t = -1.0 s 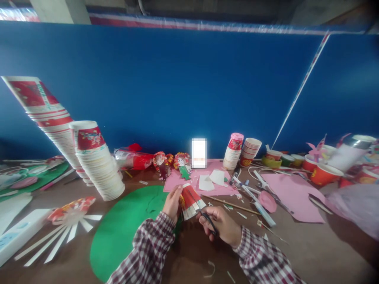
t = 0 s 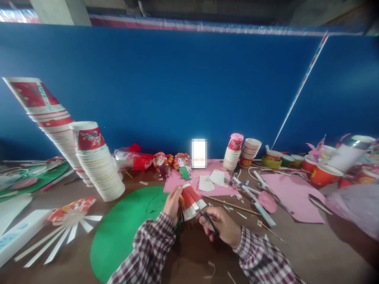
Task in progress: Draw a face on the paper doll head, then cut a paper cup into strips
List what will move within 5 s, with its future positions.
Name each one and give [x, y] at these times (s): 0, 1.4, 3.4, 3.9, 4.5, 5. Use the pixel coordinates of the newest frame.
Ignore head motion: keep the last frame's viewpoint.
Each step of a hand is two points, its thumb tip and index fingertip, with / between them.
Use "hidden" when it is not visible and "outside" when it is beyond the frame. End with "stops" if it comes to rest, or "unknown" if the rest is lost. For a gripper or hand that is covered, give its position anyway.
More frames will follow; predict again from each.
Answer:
red and white paper cup with cut strips: [191, 202] [191, 204] [186, 199] [176, 192] [185, 196] [187, 197]
left hand: [184, 186]/[185, 185] [188, 187]/[189, 189] [180, 183]/[184, 184] [167, 179]/[174, 180] [177, 183]/[182, 183] [179, 184]/[183, 184]
right hand: [199, 219]/[197, 222] [206, 209]/[201, 219] [208, 213]/[201, 221] [203, 229]/[200, 232] [201, 222]/[198, 224] [201, 222]/[199, 224]

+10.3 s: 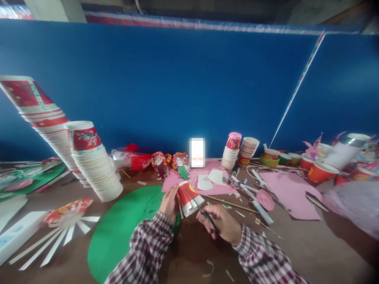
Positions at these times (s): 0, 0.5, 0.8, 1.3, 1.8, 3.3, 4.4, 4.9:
red and white paper cup with cut strips: [189, 198] [192, 199] [191, 200] [191, 200] [191, 202] [192, 203] [181, 195] [180, 193]
black-handled scissors: [207, 216] [208, 216] [208, 216] [208, 216] [211, 214] [212, 212] [203, 224] [203, 224]
left hand: [180, 184]/[183, 184] [183, 186]/[184, 186] [184, 186]/[184, 186] [183, 186]/[184, 186] [184, 186]/[186, 186] [186, 189]/[189, 188] [174, 182]/[176, 182] [171, 181]/[177, 181]
right hand: [199, 218]/[197, 220] [200, 217]/[201, 222] [200, 216]/[203, 223] [200, 216]/[199, 220] [206, 210]/[202, 220] [207, 207]/[206, 219] [203, 231]/[198, 236] [202, 231]/[198, 234]

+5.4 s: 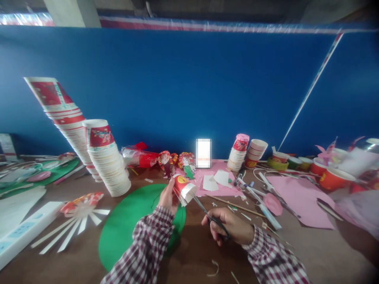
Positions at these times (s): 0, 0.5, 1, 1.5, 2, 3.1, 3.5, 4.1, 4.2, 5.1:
red and white paper cup with cut strips: [184, 190] [190, 193] [191, 194] [192, 195] [192, 195] [193, 196] [193, 196] [185, 189] [189, 190] [203, 198]
black-handled scissors: [211, 219] [211, 218] [211, 218] [211, 218] [211, 218] [212, 218] [212, 218] [215, 206] [219, 202] [226, 197]
left hand: [175, 178]/[181, 179] [182, 180]/[187, 180] [184, 182]/[187, 180] [186, 183]/[188, 181] [185, 183]/[188, 182] [186, 183]/[189, 183] [185, 183]/[189, 183] [175, 181]/[186, 179] [178, 181]/[189, 180] [192, 185]/[200, 186]
right hand: [209, 223]/[205, 226] [207, 222]/[204, 224] [208, 221]/[203, 223] [207, 221]/[203, 223] [207, 221]/[203, 222] [208, 222]/[204, 223] [208, 222]/[204, 223] [211, 208]/[208, 208] [212, 204]/[210, 201] [217, 200]/[218, 192]

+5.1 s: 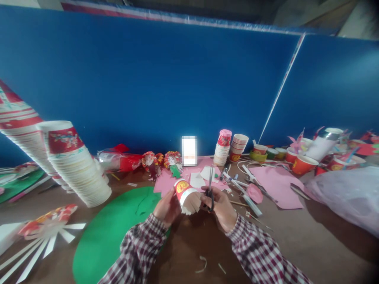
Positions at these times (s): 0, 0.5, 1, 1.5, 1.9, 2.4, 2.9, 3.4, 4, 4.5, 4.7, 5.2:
red and white paper cup with cut strips: [188, 196] [183, 194] [171, 188] [177, 191] [177, 191] [177, 192] [176, 192] [176, 191] [177, 191] [174, 191] [173, 191] [171, 191]
black-handled scissors: [210, 193] [208, 196] [194, 216] [193, 216] [190, 217] [189, 218] [188, 218] [188, 217] [188, 217] [190, 218] [190, 217] [193, 214]
left hand: [177, 185]/[186, 184] [177, 186]/[181, 183] [164, 182]/[170, 179] [170, 185]/[169, 179] [169, 186]/[171, 182] [170, 186]/[172, 182] [169, 187]/[172, 183] [169, 187]/[172, 183] [170, 186]/[173, 183] [169, 184]/[171, 180] stops
right hand: [202, 198]/[203, 189] [198, 201]/[203, 190] [188, 227]/[188, 217] [187, 224]/[192, 223] [186, 227]/[195, 224] [186, 232]/[191, 223] [186, 232]/[192, 223] [185, 233]/[190, 223] [185, 233]/[191, 222] [187, 228]/[190, 221] [187, 227]/[189, 220] [187, 223]/[188, 217]

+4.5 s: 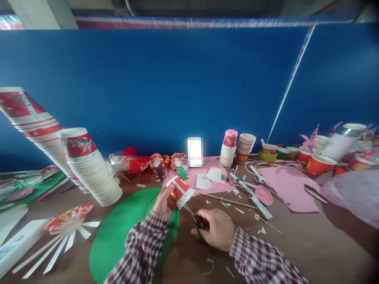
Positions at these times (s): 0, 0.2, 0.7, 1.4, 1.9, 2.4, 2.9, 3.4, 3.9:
red and white paper cup with cut strips: [181, 192] [179, 192] [177, 192] [176, 192] [173, 189] [168, 188] [171, 188] stops
black-handled scissors: [196, 219] [197, 218] [200, 215] [202, 213] [201, 213] [197, 219] [198, 225] stops
left hand: [175, 185]/[177, 182] [174, 184]/[176, 182] [173, 185]/[175, 182] [172, 184]/[176, 181] [165, 183]/[169, 180] [159, 182]/[166, 177] [165, 181]/[171, 177] [166, 181]/[171, 177] [169, 182]/[175, 179]
right hand: [193, 229]/[196, 222] [194, 228]/[196, 221] [193, 224]/[195, 218] [195, 219]/[196, 213] [200, 220]/[207, 214] [205, 226]/[203, 210] [209, 195]/[209, 195] [219, 181]/[217, 183] [221, 181]/[218, 183]

